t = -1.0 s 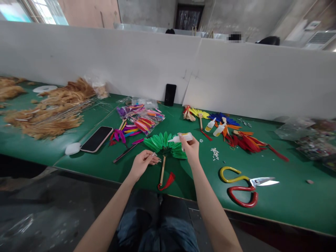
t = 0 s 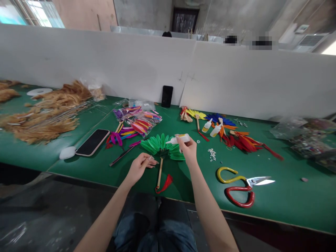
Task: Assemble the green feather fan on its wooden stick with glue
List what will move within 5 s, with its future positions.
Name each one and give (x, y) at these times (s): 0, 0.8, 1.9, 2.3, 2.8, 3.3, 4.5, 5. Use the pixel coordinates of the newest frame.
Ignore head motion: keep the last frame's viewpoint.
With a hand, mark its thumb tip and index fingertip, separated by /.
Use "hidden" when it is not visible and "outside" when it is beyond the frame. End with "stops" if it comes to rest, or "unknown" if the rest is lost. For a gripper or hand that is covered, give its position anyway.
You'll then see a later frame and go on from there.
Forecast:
small white glue bottle with yellow label: (182, 139) (183, 139) (173, 139) (167, 140) (167, 138) (167, 138) (165, 139) (164, 139)
left hand: (153, 157)/(151, 159) (115, 182)/(125, 172) (176, 142)/(180, 130) (175, 146)/(178, 134) (173, 144)/(176, 135) (173, 143)/(174, 140) unknown
right hand: (178, 137)/(176, 136) (179, 136)/(178, 138) (168, 142)/(169, 139) (169, 147)/(164, 140) (168, 144)/(163, 138) (167, 144)/(164, 137) (166, 145)/(162, 138) (165, 146)/(161, 139)

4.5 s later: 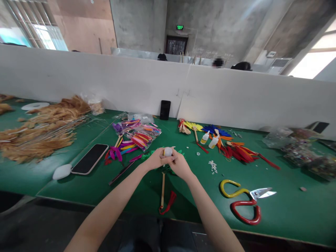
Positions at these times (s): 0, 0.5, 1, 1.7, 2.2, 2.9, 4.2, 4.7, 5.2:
right hand: (169, 159)/(165, 152) (168, 160)/(164, 153) (168, 161)/(163, 154) (172, 158)/(168, 152) (165, 160)/(160, 153) (170, 157)/(165, 149) (167, 158)/(163, 152) (168, 159)/(163, 152) (165, 159)/(167, 159)

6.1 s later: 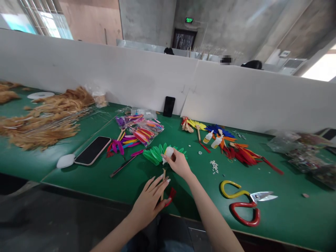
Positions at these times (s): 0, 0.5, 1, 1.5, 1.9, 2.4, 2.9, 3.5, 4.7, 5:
small white glue bottle with yellow label: (168, 153) (172, 153) (168, 154) (177, 155) (170, 153) (167, 153) (167, 154) (167, 155) (181, 154) (175, 156)
right hand: (163, 156)/(170, 159) (167, 154)/(174, 158) (164, 156)/(171, 159) (171, 157)/(176, 160) (165, 155)/(171, 159) (163, 156)/(170, 159) (163, 157)/(169, 160) (163, 158)/(170, 160) (177, 156)/(177, 156) (170, 158)/(173, 159)

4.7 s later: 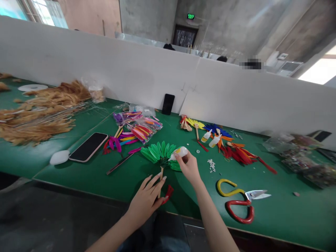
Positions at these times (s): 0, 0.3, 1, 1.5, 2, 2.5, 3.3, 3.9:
small white glue bottle with yellow label: (180, 153) (174, 154) (173, 156) (173, 156) (172, 156) (174, 157) (174, 155) (172, 153)
left hand: (162, 196)/(167, 179) (162, 196)/(167, 179) (162, 195)/(167, 179) (162, 196)/(167, 179) (163, 196)/(168, 179) (163, 195)/(167, 179) (168, 163)/(167, 146) (179, 160)/(178, 149)
right hand: (175, 154)/(176, 154) (168, 156)/(172, 158) (168, 157)/(169, 157) (168, 158)/(169, 156) (167, 159)/(169, 157) (168, 159)/(170, 159) (169, 158)/(171, 159) (172, 159)/(168, 153)

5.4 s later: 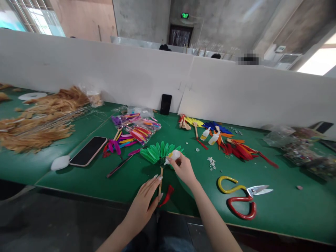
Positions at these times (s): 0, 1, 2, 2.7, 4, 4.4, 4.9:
small white glue bottle with yellow label: (173, 156) (171, 156) (169, 156) (176, 152) (208, 145) (230, 103) (205, 134)
left hand: (158, 196)/(163, 179) (157, 196)/(166, 182) (157, 196)/(165, 183) (157, 196)/(166, 182) (156, 193)/(162, 177) (157, 173)/(160, 160) (162, 113)/(165, 111)
right hand: (168, 158)/(171, 160) (166, 159)/(170, 160) (164, 159)/(168, 160) (171, 154)/(171, 153) (213, 146)/(204, 142) (230, 109)/(221, 104) (201, 137)/(201, 133)

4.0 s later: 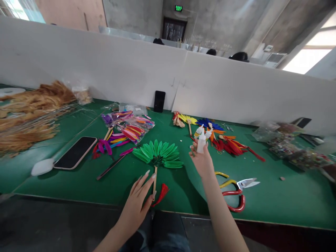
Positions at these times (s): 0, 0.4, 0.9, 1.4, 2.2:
small white glue bottle with yellow label: (202, 143) (223, 101) (198, 132) (182, 139) (183, 143)
left hand: (150, 193)/(156, 177) (151, 173)/(153, 160) (154, 111)/(157, 109) (135, 176)/(135, 167) (115, 177)/(141, 160)
right hand: (206, 143)/(198, 140) (223, 107)/(215, 102) (194, 135)/(195, 131) (177, 142)/(181, 139) (180, 159)/(178, 158)

